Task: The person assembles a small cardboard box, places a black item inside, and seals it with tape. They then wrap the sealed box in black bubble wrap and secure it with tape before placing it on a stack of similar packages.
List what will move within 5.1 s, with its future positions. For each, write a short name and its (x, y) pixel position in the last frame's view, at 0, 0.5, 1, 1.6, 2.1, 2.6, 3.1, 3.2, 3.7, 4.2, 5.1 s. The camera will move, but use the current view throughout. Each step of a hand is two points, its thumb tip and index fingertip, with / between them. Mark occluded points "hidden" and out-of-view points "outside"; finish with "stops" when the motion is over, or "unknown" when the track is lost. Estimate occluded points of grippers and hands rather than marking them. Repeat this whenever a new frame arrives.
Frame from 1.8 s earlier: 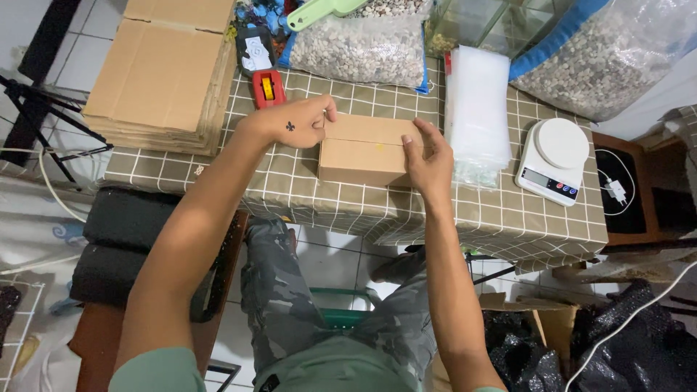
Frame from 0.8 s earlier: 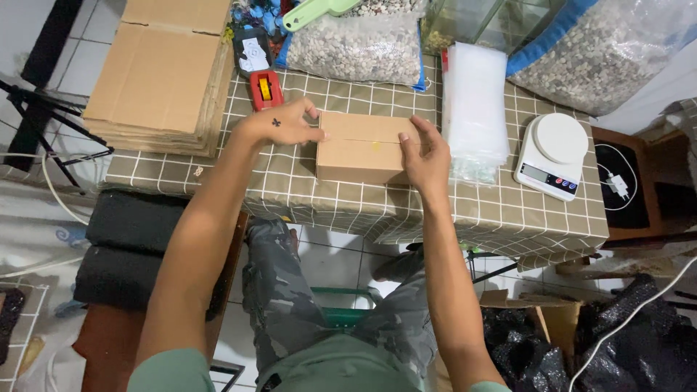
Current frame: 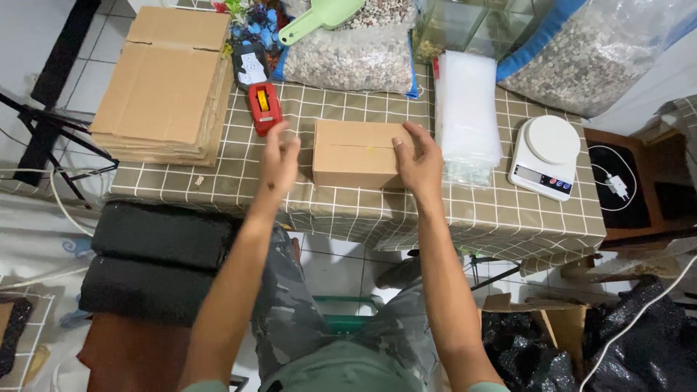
strip of clear tape: hidden hidden hidden hidden hidden (270, 124) (268, 127) (269, 127) (269, 132) (307, 127) (416, 136)
left hand: (299, 138)/(293, 125) (327, 165)/(313, 138) (326, 162)/(313, 137) (277, 117)/(258, 108) (267, 108)/(263, 114) (270, 123)/(272, 126) (272, 129)/(272, 128) (271, 127)/(271, 128) (270, 129)/(271, 133) (305, 125)/(309, 125) (410, 139)/(412, 139)
right hand: (397, 139)/(404, 123) (396, 138)/(405, 122) (396, 139)/(404, 122) (397, 137)/(405, 121) (397, 135)/(404, 119) (396, 136)/(405, 119) (400, 137)/(406, 122) (404, 135)/(406, 121) (391, 142)/(390, 139) (412, 138)/(400, 134) (420, 134)/(419, 138)

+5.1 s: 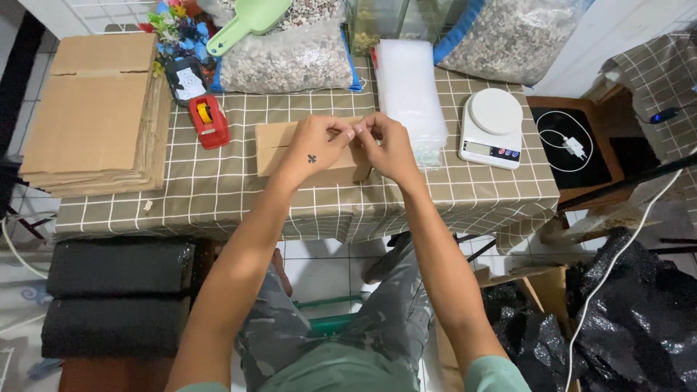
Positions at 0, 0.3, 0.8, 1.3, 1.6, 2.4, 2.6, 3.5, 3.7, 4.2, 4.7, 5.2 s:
small cardboard box: (309, 150) (310, 153) (310, 153) (308, 153) (308, 152) (309, 153) (309, 150) (314, 151) (310, 153) (309, 135) (307, 135) hidden
strip of clear tape: (355, 130) (361, 132) (363, 136) (362, 137) (363, 135) (366, 140) (368, 143) hidden hidden hidden hidden hidden
left hand: (349, 133)/(352, 133) (343, 139)/(347, 134) (348, 151)/(350, 141) (346, 153)/(351, 137) (346, 152)/(353, 137) (348, 149)/(355, 143) (351, 150)/(360, 142) (297, 140)/(284, 99) (272, 141)/(254, 121) (276, 128)/(256, 98) (274, 124)/(240, 84) (538, 224)/(546, 228)
right hand: (359, 127)/(358, 131) (376, 116)/(372, 121) (370, 136)/(370, 143) (370, 136)/(371, 144) (370, 135)/(372, 143) (370, 138)/(371, 148) (369, 150)/(367, 157) (369, 146)/(367, 135) (370, 144)/(366, 133) (350, 132)/(363, 121) (449, 211)/(456, 196) (562, 351)/(583, 356)

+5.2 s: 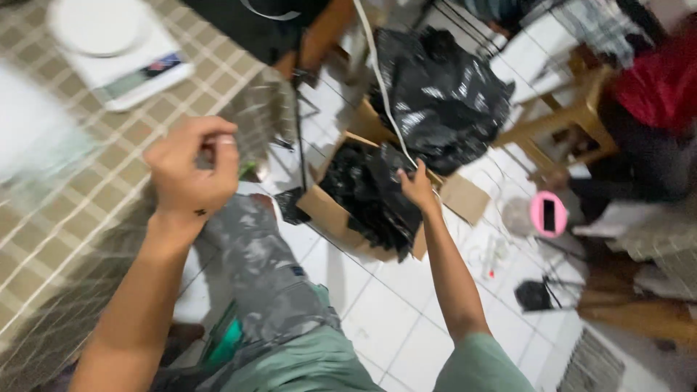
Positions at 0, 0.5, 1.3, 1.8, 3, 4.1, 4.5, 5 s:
black bubble wrap sheet: (390, 185) (390, 185) (390, 185) (390, 185) (390, 185) (390, 185) (395, 181) (423, 155)
large black bubble wrap sheet: (441, 98) (441, 98) (445, 83) (445, 72) (445, 84) (445, 104) (437, 100) (437, 100)
left hand: (221, 139)/(231, 136) (295, 224)/(281, 222) (307, 222)/(291, 215) (336, 178)/(333, 171) (435, 131)/(438, 128) (427, 93)/(428, 85) (412, 104)/(413, 97) (400, 112)/(401, 107)
right hand: (398, 171)/(413, 159) (449, 147)/(467, 142) (466, 107)/(467, 102) (513, 54)/(516, 72) (441, 119)/(439, 132) (460, 61)/(470, 59) (382, 194)/(387, 184) (460, 156)/(456, 158)

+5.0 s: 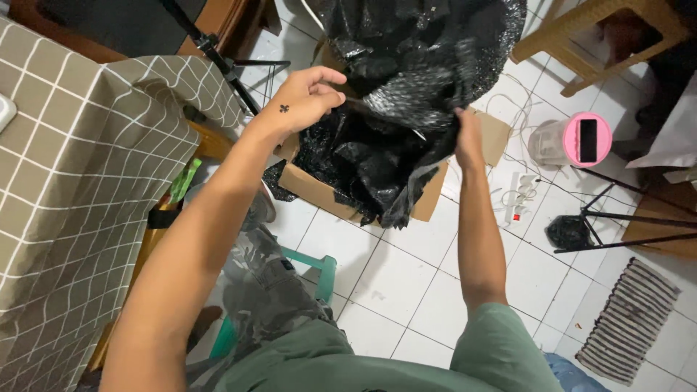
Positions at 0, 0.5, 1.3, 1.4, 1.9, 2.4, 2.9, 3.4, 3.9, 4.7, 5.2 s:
black bubble wrap sheet: (412, 114) (441, 97) (284, 115) (272, 114) (231, 115) (253, 124) (165, 190) outside outside outside outside
black bubble wrap scrap: (370, 169) (370, 169) (384, 172) (377, 166) (375, 149) (450, 161) (386, 166) (217, 376) hidden hidden hidden
left hand: (341, 96)/(346, 83) (400, 138)/(387, 109) (291, 65)/(274, 70) (277, 45)/(264, 56) (226, 45)/(227, 44) (246, 56)/(248, 43) (104, 79)/(107, 63) outside outside outside outside
right hand: (459, 109)/(454, 112) (451, 113)/(455, 130) (420, 165)/(437, 172) (404, 163)/(430, 158) (390, 172)/(389, 165) (437, 160)/(436, 150) (361, 180)/(369, 156) (55, 361)/outside outside outside outside

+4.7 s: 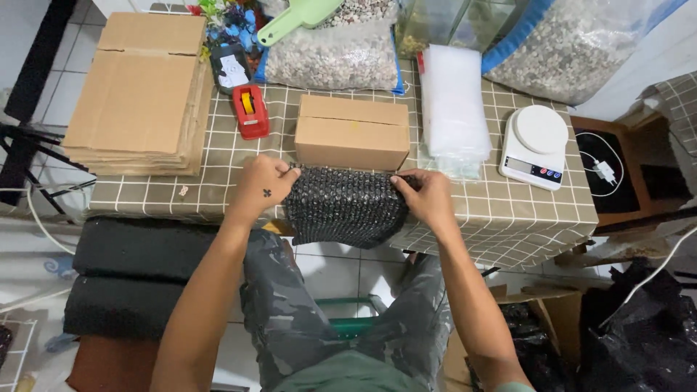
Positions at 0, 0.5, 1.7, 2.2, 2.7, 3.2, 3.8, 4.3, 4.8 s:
small cardboard box: (352, 132) (352, 134) (352, 118) (343, 131) (335, 132) (339, 133) (345, 131) (348, 136) (347, 140)
black bubble wrap sheet: (344, 205) (345, 211) (368, 203) (351, 209) (343, 202) (345, 203) (349, 204) (350, 200) (347, 197)
left hand: (297, 172)/(288, 178) (315, 115)/(301, 110) (300, 111)/(309, 116) (308, 115)/(310, 118) (304, 111)/(294, 102) (311, 114)/(299, 112) (315, 115)/(302, 116) (319, 122)/(323, 98) (327, 136)/(322, 133)
right hand: (392, 180)/(395, 177) (390, 175)/(390, 170) (401, 111)/(407, 120) (408, 164)/(407, 150) (400, 168)/(403, 151) (379, 173)/(391, 150) (380, 168)/(395, 145) (360, 133)/(365, 116) (356, 144)/(366, 127)

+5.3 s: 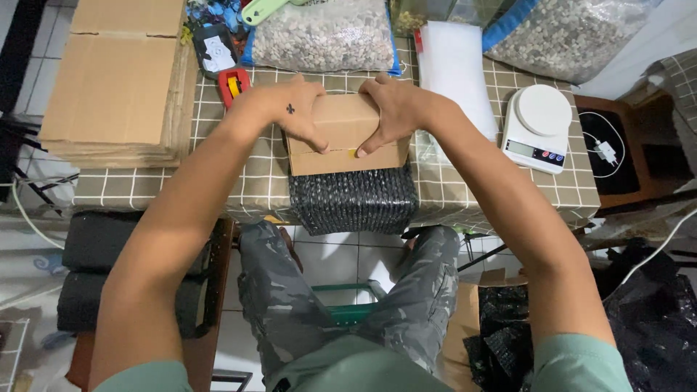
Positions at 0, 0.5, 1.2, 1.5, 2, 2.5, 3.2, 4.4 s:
small cardboard box: (347, 134) (354, 122) (356, 126) (351, 131) (351, 144) (343, 154) (347, 162) hidden
black bubble wrap sheet: (353, 196) (358, 195) (356, 191) (354, 189) (352, 178) (352, 179) (355, 195) (361, 142)
left hand: (327, 157)/(323, 105) (335, 157)/(328, 89) (325, 147)/(337, 91) (319, 140)/(336, 103) (320, 160)/(336, 123) (329, 192)/(317, 209) (350, 227)/(341, 232) (325, 195)/(303, 136)
right hand: (361, 160)/(364, 95) (357, 160)/(374, 88) (359, 159)/(375, 92) (363, 150)/(369, 106) (357, 160)/(368, 129) (357, 159)/(362, 146) (359, 175)/(365, 149) (380, 155)/(405, 169)

